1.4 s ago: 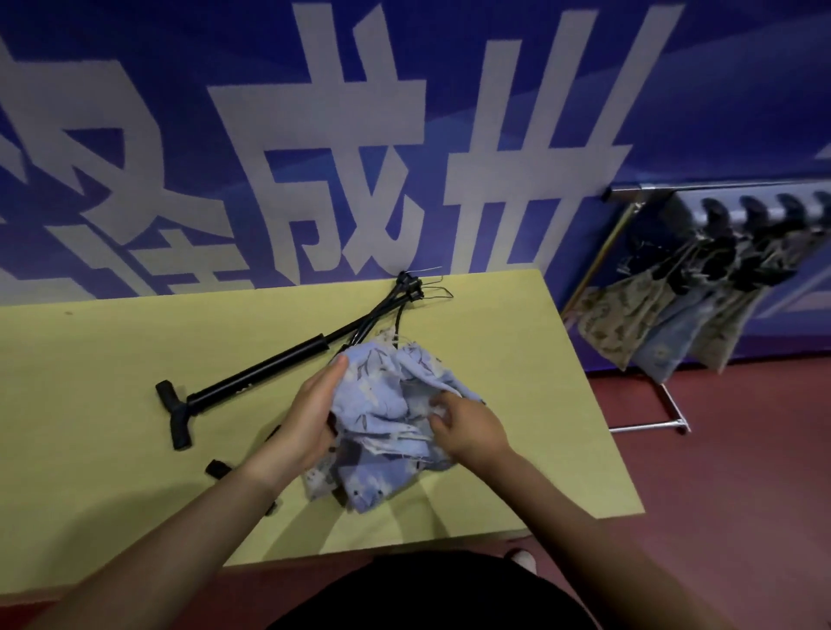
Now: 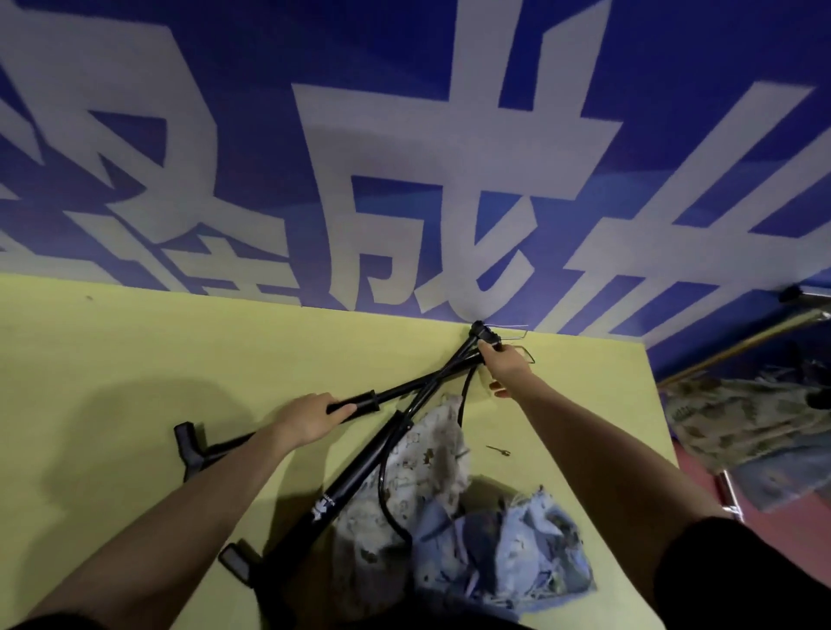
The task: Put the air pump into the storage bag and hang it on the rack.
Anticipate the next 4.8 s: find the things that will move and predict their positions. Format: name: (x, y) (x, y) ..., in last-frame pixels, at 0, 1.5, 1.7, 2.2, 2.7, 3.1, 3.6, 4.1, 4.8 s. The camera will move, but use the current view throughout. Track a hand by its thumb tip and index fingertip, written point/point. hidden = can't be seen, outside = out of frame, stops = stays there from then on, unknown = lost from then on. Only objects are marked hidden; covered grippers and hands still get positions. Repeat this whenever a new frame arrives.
black air pump: (325, 416) (356, 446) (374, 424) (407, 411) (386, 429) (363, 477) (317, 536) (306, 402) (244, 330)
left hand: (354, 404)/(336, 418) (395, 438)/(375, 447) (407, 418)/(390, 428) (434, 406)/(415, 418) (426, 400)/(405, 426) (434, 431)/(406, 459) (396, 444)/(390, 476) (246, 267)/(299, 297) (206, 194)/(196, 209)
right hand: (480, 339)/(485, 359) (547, 393)/(542, 394) (552, 380)/(547, 380) (586, 380)/(574, 381) (580, 351)/(567, 366) (547, 391)/(526, 392) (471, 397)/(444, 361) (403, 470)/(400, 515) (446, 362)/(414, 379)

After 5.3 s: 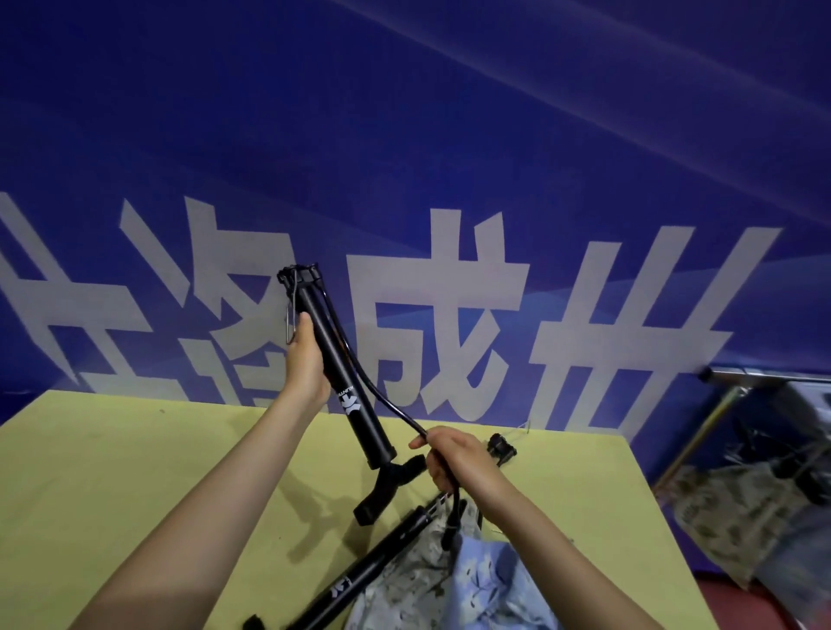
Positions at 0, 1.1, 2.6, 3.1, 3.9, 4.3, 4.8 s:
black air pump: (344, 387) (389, 395) (432, 402) (527, 414) (628, 507) (670, 518) (733, 564)
blue floral drawstring bag: (496, 591) (496, 591) (496, 591) (496, 591) (496, 591) (496, 591) (521, 610)
left hand: (311, 312)/(330, 322) (359, 317)/(372, 325) (392, 351)/(401, 353) (500, 353)/(507, 359) (537, 380)/(574, 402) (586, 417)/(594, 422) (606, 582)/(594, 594)
right hand: (433, 434)/(412, 450) (445, 472)/(478, 442) (506, 451)/(504, 448) (558, 442)/(548, 446) (620, 467)/(604, 496) (663, 480)/(649, 514) (720, 532)/(712, 563)

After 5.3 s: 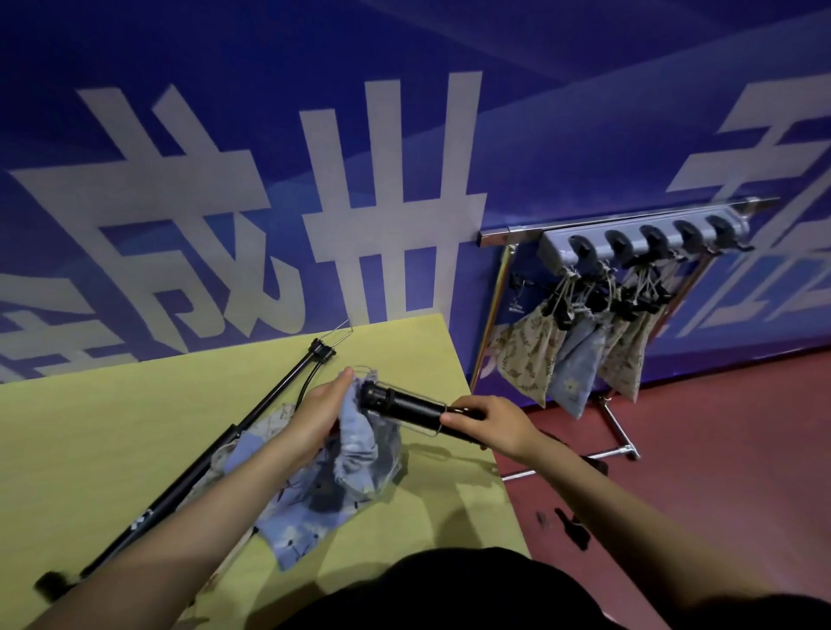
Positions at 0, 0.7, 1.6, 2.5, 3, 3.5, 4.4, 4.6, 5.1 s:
black air pump: (461, 422) (423, 425) (410, 398) (435, 379) (416, 404) (391, 408) (374, 418) (376, 423) (372, 381)
blue floral drawstring bag: (331, 478) (338, 499) (345, 515) (365, 476) (404, 476) (371, 466) (381, 489) (382, 485) (384, 471)
left hand: (353, 370)/(365, 390) (364, 402)/(367, 422) (381, 405)/(363, 429) (366, 366)/(375, 373) (366, 368)/(373, 378) (331, 331)/(356, 322) (337, 366)/(351, 382) (345, 366)/(358, 381) (335, 345)/(353, 362)
right hand: (440, 411)/(446, 421) (394, 443)/(386, 403) (479, 344)/(488, 355) (480, 328)/(485, 359) (405, 379)/(422, 380) (395, 388)/(400, 394) (410, 423)/(406, 413) (407, 440)/(403, 452) (413, 302)/(413, 321)

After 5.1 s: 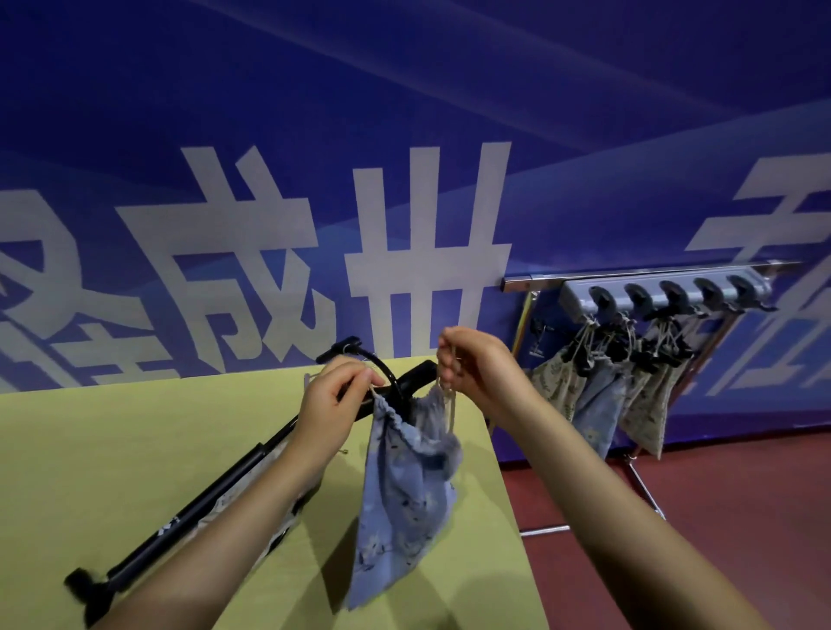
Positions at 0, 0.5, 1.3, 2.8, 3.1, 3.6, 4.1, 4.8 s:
black air pump: (400, 403) (407, 362) (405, 381) (503, 413) (625, 409) (752, 392) (691, 394) (764, 357)
blue floral drawstring bag: (403, 494) (414, 434) (414, 451) (426, 453) (562, 410) (662, 411) (649, 456) (767, 412)
left hand: (369, 367)/(384, 384) (395, 350)/(380, 355) (391, 377)/(379, 358) (510, 313)/(522, 333) (623, 328)/(617, 334) (738, 307)/(746, 325) (731, 335)/(750, 353) (775, 306)/(786, 314)
right hand: (441, 334)/(440, 350) (447, 298)/(425, 299) (465, 304)/(444, 304) (529, 337)/(530, 356) (647, 316)/(647, 330) (755, 326)/(745, 315) (715, 398)/(722, 396) (806, 350)/(799, 350)

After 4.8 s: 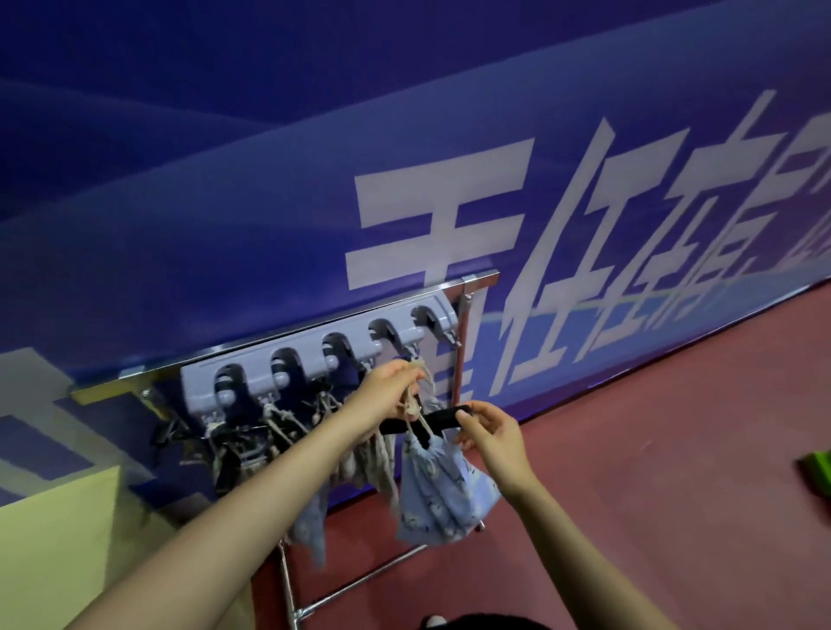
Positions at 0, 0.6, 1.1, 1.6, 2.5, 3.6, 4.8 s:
black air pump: (423, 429) (478, 394) (473, 407) (433, 378) (427, 396) stops
blue floral drawstring bag: (441, 491) (481, 451) (483, 467) (431, 428) (420, 430) stops
left hand: (418, 367)/(427, 378) (491, 364)/(490, 367) (467, 365)/(480, 373) (415, 347)/(427, 354) (397, 372)/(412, 379) outside outside
right hand: (459, 415)/(456, 414) (498, 380)/(494, 379) (495, 393)/(492, 395) (454, 372)/(455, 371) (463, 374)/(462, 381) outside outside

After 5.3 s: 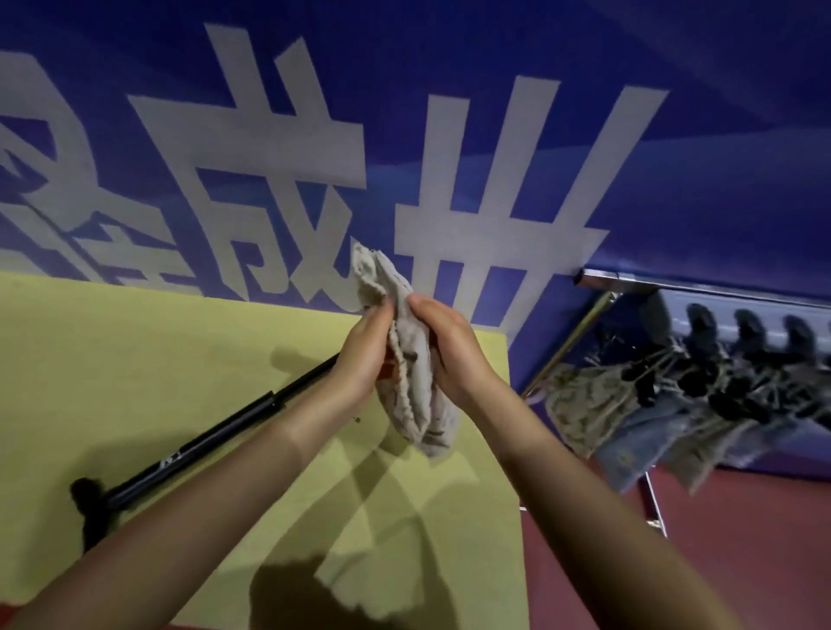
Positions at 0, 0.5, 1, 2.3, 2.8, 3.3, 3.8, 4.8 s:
cream patterned drawstring bag: (409, 357) (318, 369) (263, 421) (298, 431) (360, 424) (386, 452) (395, 464) (361, 443)
left hand: (398, 291)/(418, 306) (284, 305)/(324, 308) (287, 354)/(289, 380) (336, 371)/(343, 384) (376, 348)/(395, 352) (378, 371)/(397, 379) (379, 384)/(393, 390) (266, 418)/(259, 405)
right hand: (406, 298)/(386, 311) (428, 332)/(408, 331) (356, 419)/(350, 429) (369, 400)/(363, 408) (387, 428)/(384, 447) (423, 438)/(423, 451) (410, 452)/(426, 474) (365, 420)/(358, 431)

